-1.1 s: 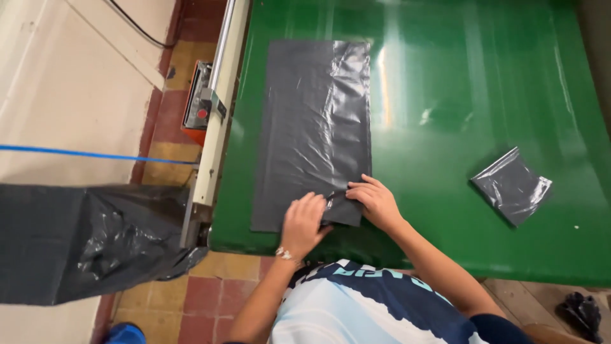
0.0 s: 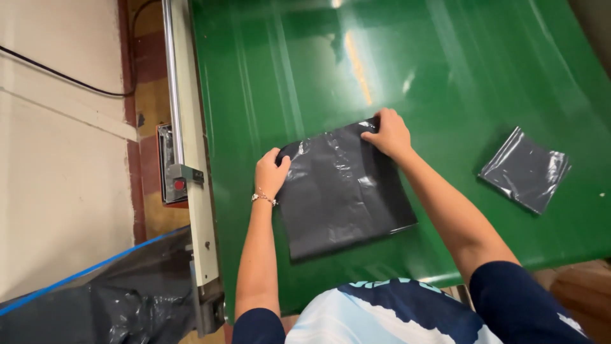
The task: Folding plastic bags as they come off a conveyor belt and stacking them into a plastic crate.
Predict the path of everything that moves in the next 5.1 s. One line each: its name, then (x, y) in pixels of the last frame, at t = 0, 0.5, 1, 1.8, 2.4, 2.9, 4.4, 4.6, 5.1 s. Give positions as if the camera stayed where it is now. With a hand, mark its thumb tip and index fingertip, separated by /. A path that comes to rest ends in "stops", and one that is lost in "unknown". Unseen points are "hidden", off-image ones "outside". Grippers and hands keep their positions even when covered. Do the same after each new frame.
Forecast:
black plastic bag: (344, 189) (336, 191) (337, 216) (341, 224) (369, 213) (408, 220) outside outside outside
left hand: (286, 158)/(281, 152) (316, 176)/(329, 177) (264, 214)/(283, 209) (327, 266)/(309, 239) (332, 197)/(336, 211) (396, 214)/(390, 212) outside outside outside
right hand: (363, 137)/(377, 121) (356, 140)/(356, 130) (394, 223)/(390, 220) (365, 222)/(374, 188) (384, 228)/(376, 227) (418, 234)/(419, 222) outside outside outside

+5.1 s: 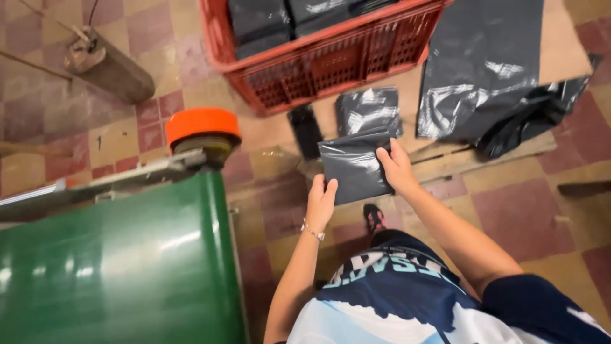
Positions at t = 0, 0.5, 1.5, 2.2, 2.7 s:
black plastic bag: (357, 168) (370, 105) hidden hidden hidden
stack of folded black plastic bags: (368, 112) (368, 112) (371, 110) outside (374, 3)
left hand: (334, 178)/(328, 173) (351, 117)/(339, 114) (370, 97)/(353, 98) (331, 33)/(312, 19) outside
right hand: (379, 145)/(375, 138) (392, 89)/(397, 85) (376, 94)/(387, 93) outside outside

